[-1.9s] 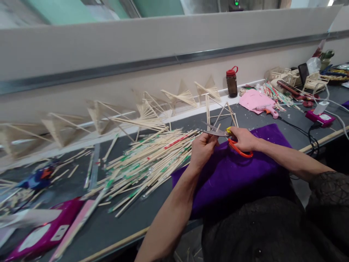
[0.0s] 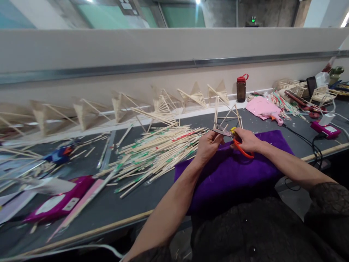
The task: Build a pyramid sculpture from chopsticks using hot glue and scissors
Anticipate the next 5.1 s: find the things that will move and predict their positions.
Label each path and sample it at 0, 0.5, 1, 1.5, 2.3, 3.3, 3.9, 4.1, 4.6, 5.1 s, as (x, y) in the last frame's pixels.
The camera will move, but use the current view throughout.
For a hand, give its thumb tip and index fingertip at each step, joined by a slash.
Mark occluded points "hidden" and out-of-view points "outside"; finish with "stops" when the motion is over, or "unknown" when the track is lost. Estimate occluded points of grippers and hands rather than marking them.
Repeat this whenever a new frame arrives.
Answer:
scissors with red and yellow handles: (234, 139) (234, 139) (233, 139) (232, 141) (230, 140) (236, 132) (271, 120) (273, 134) (267, 134) (272, 135)
single wooden chopstick: (221, 132) (222, 133) (221, 133) (222, 133) (220, 131) (215, 130) (210, 127) (213, 130) (206, 146) (207, 149)
left hand: (224, 134)/(223, 141) (224, 135)/(223, 142) (222, 134)/(220, 144) (224, 134)/(220, 146) (221, 134)/(220, 141) (217, 130)/(218, 130) (214, 128)/(214, 125) (217, 130)/(216, 127) (214, 127)/(215, 124) (218, 129)/(220, 122)
right hand: (231, 147)/(232, 138) (231, 148)/(234, 140) (229, 149)/(232, 138) (229, 150)/(232, 140) (229, 147)/(231, 138) (232, 136)/(239, 134) (266, 126)/(272, 123) (271, 135)/(280, 135) (262, 134)/(263, 134) (215, 129)/(213, 131)

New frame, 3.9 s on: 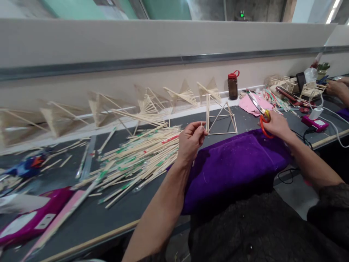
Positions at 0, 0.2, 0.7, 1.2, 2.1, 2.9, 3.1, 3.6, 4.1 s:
scissors with red and yellow handles: (263, 116) (266, 130) (260, 131) (263, 131) stops
single wooden chopstick: (201, 127) (204, 129) (198, 146) (199, 149) (215, 99) (210, 113) stops
left hand: (206, 127)/(205, 124) (209, 128)/(208, 126) (205, 126)/(207, 123) (210, 128)/(212, 121) (202, 134)/(204, 132) (205, 132)/(202, 127) (205, 130)/(202, 126) (207, 130)/(205, 126) (210, 131)/(209, 126)
right hand: (259, 122)/(265, 120) (264, 131)/(273, 131) (255, 130)/(256, 130) (206, 128)/(205, 130) (217, 77)/(218, 78) (207, 95)/(209, 95) (207, 95)/(209, 95) (205, 95)/(208, 95) (204, 96)/(208, 96)

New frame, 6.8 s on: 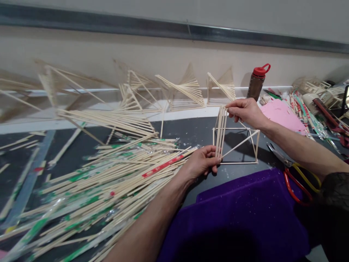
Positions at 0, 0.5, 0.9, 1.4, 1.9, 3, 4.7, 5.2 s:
single wooden chopstick: (224, 133) (223, 134) (223, 134) (225, 134) (224, 134) (224, 134) (246, 208) (246, 208)
left hand: (223, 160)/(222, 153) (223, 159)/(222, 153) (223, 160)/(222, 153) (223, 160)/(223, 153) (223, 160)/(223, 153) (224, 161)/(222, 154) (230, 142)/(219, 134) (236, 130)/(226, 127)
right hand: (227, 110)/(224, 111) (227, 110)/(223, 111) (227, 110)/(223, 111) (226, 110)/(225, 112) (226, 110)/(225, 112) (228, 111)/(226, 113) (270, 184)/(270, 185) (308, 144)/(302, 145)

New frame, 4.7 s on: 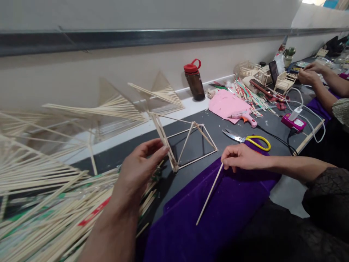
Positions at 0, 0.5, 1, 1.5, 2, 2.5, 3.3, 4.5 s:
pink hot glue gun: (244, 115) (244, 115) (244, 115) (243, 113) (220, 90) (192, 102) (184, 104) (183, 104)
left hand: (173, 145)/(164, 143) (175, 132)/(169, 133) (178, 135)/(170, 134) (173, 135)/(170, 134) (166, 127)/(167, 127) (164, 128)/(165, 128) stops
right hand: (223, 164)/(224, 165) (253, 118)/(250, 121) (250, 120)/(253, 122) (250, 120)/(253, 121) (222, 98)/(223, 102) (191, 108)/(196, 115) (183, 111)/(195, 121) (188, 113)/(201, 123)

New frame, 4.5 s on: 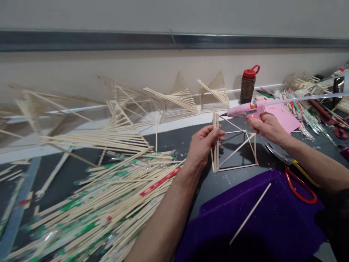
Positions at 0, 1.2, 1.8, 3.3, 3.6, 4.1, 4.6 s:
single wooden chopstick: (250, 214) (250, 214) (250, 214) (226, 145) (231, 144) (228, 138) (227, 140)
pink hot glue gun: (250, 111) (253, 112) (292, 128) hidden hidden hidden hidden
left hand: (223, 128)/(220, 129) (223, 129)/(221, 129) (223, 129)/(221, 127) (235, 143)/(233, 141) (238, 140)/(234, 142) (236, 144)/(233, 149) (215, 127)/(208, 124)
right hand: (248, 120)/(256, 132) (249, 120)/(252, 130) (289, 126)/(290, 131) (230, 115)/(229, 110) (224, 114)/(229, 113) (224, 107)/(229, 107) (227, 112)/(229, 112)

